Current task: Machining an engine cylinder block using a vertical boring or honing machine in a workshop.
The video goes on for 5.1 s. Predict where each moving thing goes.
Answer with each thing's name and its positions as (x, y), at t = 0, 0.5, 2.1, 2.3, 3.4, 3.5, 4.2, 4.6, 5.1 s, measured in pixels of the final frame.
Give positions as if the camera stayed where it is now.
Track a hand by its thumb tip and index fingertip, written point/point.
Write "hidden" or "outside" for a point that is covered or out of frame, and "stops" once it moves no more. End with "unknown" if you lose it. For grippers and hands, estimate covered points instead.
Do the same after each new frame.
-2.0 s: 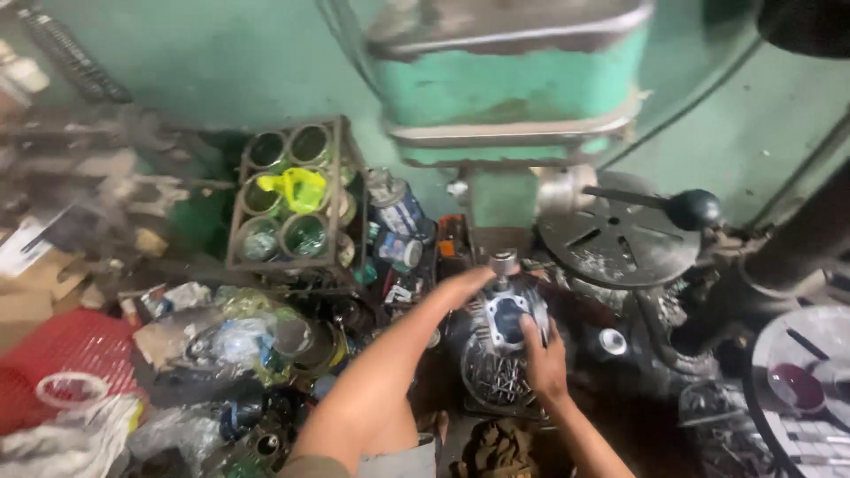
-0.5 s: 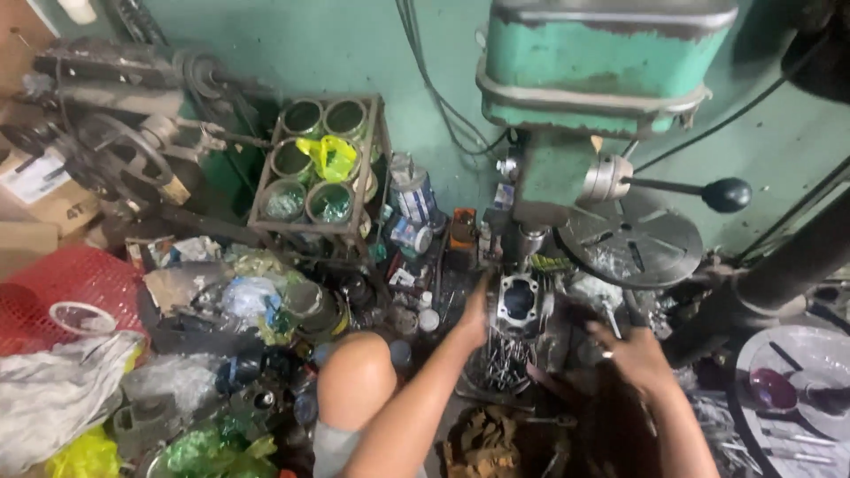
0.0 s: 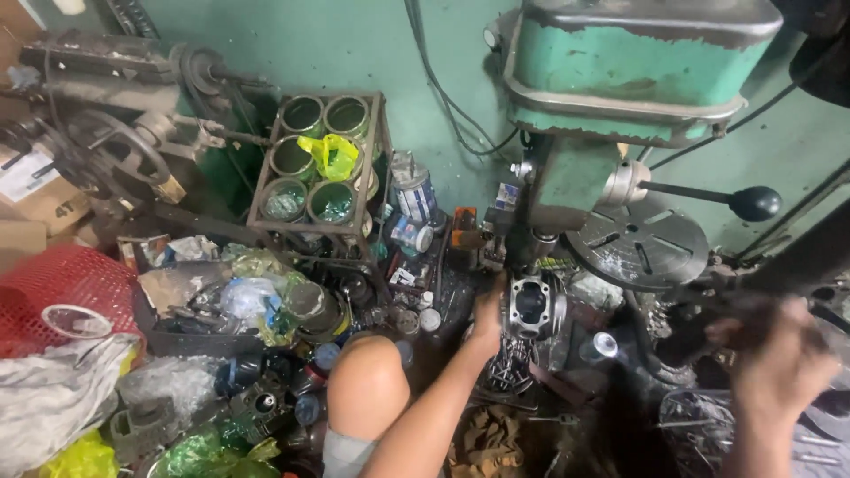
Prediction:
silver finned engine cylinder head: (531, 305) (531, 305) (523, 330) (527, 341) (538, 319) (537, 316) (536, 303) stops
long steel combination wrench: (737, 308) (594, 370) (550, 330) (611, 328) hidden hidden hidden (613, 402) (674, 351)
left hand: (504, 274)/(515, 297) (506, 277)/(517, 291) (501, 301)/(509, 323) (505, 312)/(511, 329) (511, 288)/(525, 310) (510, 280)/(530, 303) (510, 261)/(526, 283) (508, 262)/(521, 280) (512, 258)/(523, 273)
right hand: (778, 294)/(748, 299) (588, 320)/(602, 335) (530, 327)/(522, 322) (631, 312)/(614, 321) (553, 333)/(535, 355) (546, 329)/(528, 353) (525, 325)/(524, 342) (607, 315)/(604, 326) (729, 325)/(691, 336)

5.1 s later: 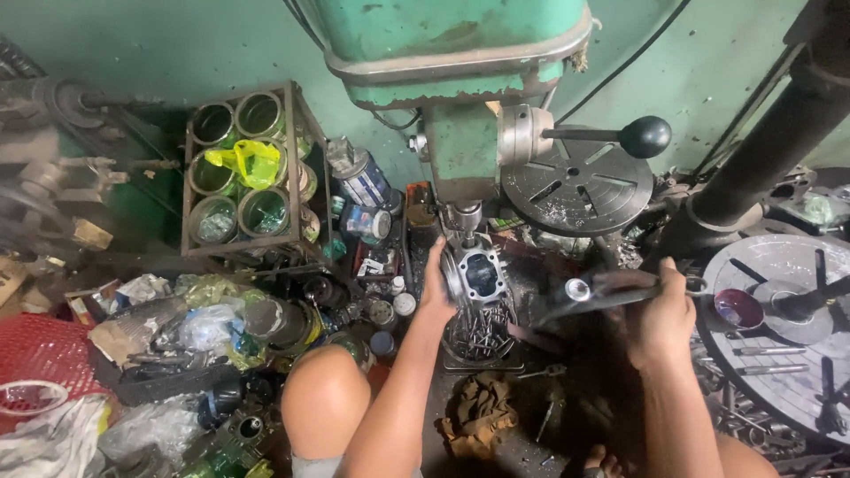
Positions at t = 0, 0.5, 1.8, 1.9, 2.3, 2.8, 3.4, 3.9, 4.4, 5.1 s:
long steel combination wrench: (618, 297) (593, 278) (462, 324) (463, 317) (461, 315) (531, 275) (545, 235) (543, 270) (553, 254) (567, 269)
right hand: (666, 260)/(633, 278) (650, 266)/(614, 272) (455, 318)/(442, 313) (454, 309)/(441, 303) (456, 309)/(444, 301) (549, 263)/(497, 284) (551, 227)/(536, 214) (575, 241)/(546, 252) (565, 228)/(562, 252) (590, 242)/(590, 258)

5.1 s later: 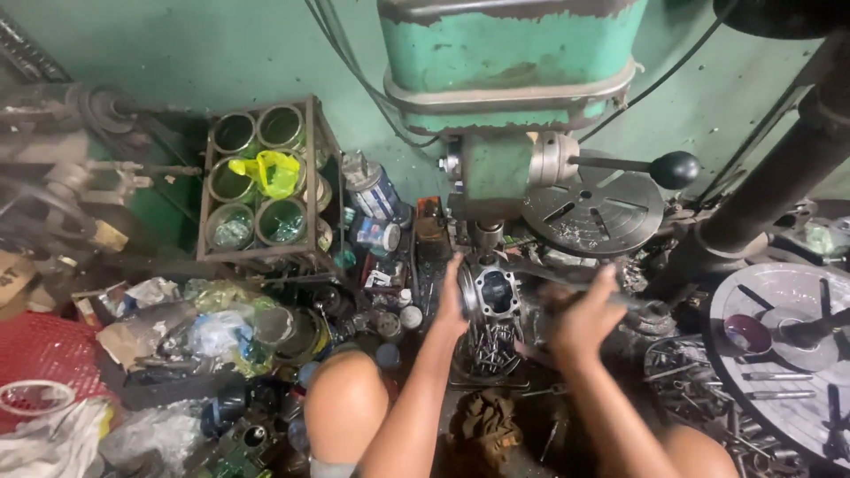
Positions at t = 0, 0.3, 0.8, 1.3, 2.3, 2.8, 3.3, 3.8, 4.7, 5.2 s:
long steel combination wrench: (582, 285) (563, 277) (577, 199) hidden hidden hidden hidden hidden hidden hidden
left hand: (456, 256)/(469, 269) (452, 261)/(464, 272) (455, 255)/(466, 271) (457, 254)/(463, 270) (478, 240)/(473, 246) (492, 256)/(491, 243) (498, 232)/(496, 236) (491, 240)/(494, 237) (504, 231)/(495, 233) (500, 238)/(503, 236)
right hand: (605, 260)/(604, 276) (583, 262)/(576, 276) (594, 197)/(583, 212) (499, 283)/(527, 279) (487, 286)/(500, 283) (491, 285)/(500, 281) (483, 279)/(513, 267) (484, 282)/(506, 265) (492, 286)/(511, 271) (487, 279)/(524, 272)

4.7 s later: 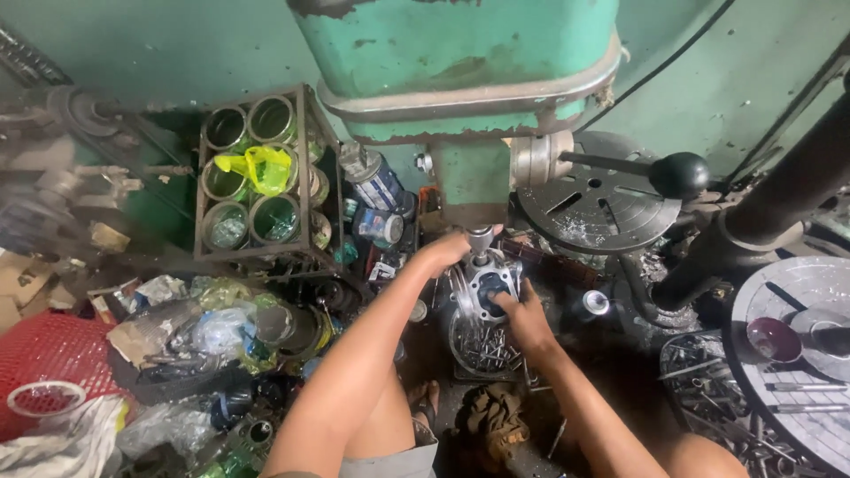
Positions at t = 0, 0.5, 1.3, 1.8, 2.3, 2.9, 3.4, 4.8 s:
left hand: (499, 232)/(492, 232) (495, 240)/(500, 236) (508, 225)/(489, 244) (489, 227)/(470, 237) (729, 381)/(736, 349) (787, 374)/(776, 347) (777, 365)/(785, 354) (454, 274)/(464, 279)
right hand: (484, 294)/(508, 274) (477, 288)/(521, 276) (500, 297)/(525, 280) (503, 297)/(527, 278) (494, 299)/(525, 287) (506, 304)/(536, 291) (511, 306)/(536, 293) (494, 295)/(526, 284)

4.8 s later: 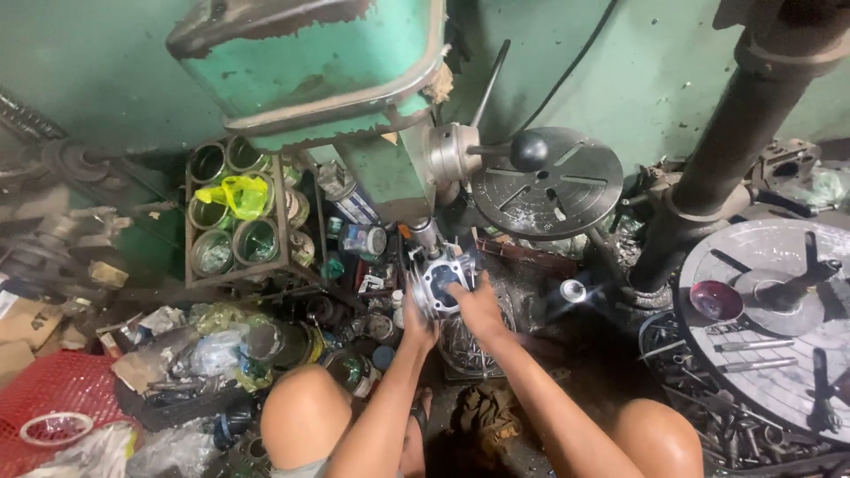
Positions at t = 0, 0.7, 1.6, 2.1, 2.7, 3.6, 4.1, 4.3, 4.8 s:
silver finned engine cylinder head: (442, 283) (444, 285) (444, 283) (445, 286) (456, 277) stops
left hand: (410, 269)/(426, 275) (410, 222)/(415, 235) (445, 218)/(445, 221) (445, 229)/(446, 225) (436, 240)/(436, 246) (438, 227)/(442, 230) (447, 213)/(438, 228) (451, 232)/(424, 245) (656, 331)/(663, 308)
right hand: (438, 282)/(477, 271) (441, 284)/(479, 274) (441, 286)/(466, 272) (435, 281)/(475, 267) (459, 263)/(483, 265) (464, 262)/(494, 279) (473, 262)/(498, 277) (468, 254)/(491, 269) (467, 270)/(507, 273)

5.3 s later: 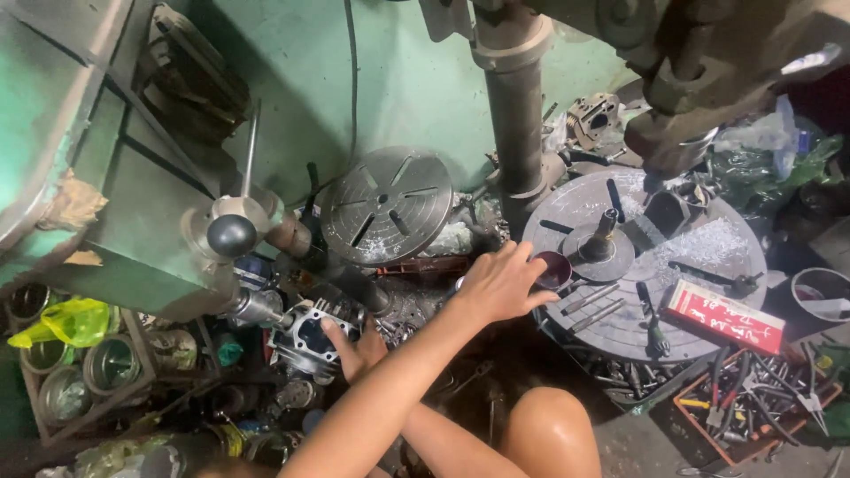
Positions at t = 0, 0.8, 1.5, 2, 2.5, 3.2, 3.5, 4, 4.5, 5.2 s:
left hand: (555, 299)/(532, 271) (546, 292)/(547, 276) (399, 346)/(396, 325) (255, 368)/(271, 362) (258, 364)/(283, 359) (272, 361)/(300, 352) (269, 360)/(295, 347) (229, 315)/(252, 317) (309, 293)/(315, 291) (299, 282)/(310, 281)
right hand: (325, 318)/(372, 311) (326, 318)/(373, 312) (314, 329)/(333, 326) (279, 330)/(341, 320) (325, 324)/(365, 318) (314, 327)/(349, 324) (309, 325)/(360, 319) (309, 332)/(361, 322) (310, 322)/(353, 317) (320, 329)/(361, 317)

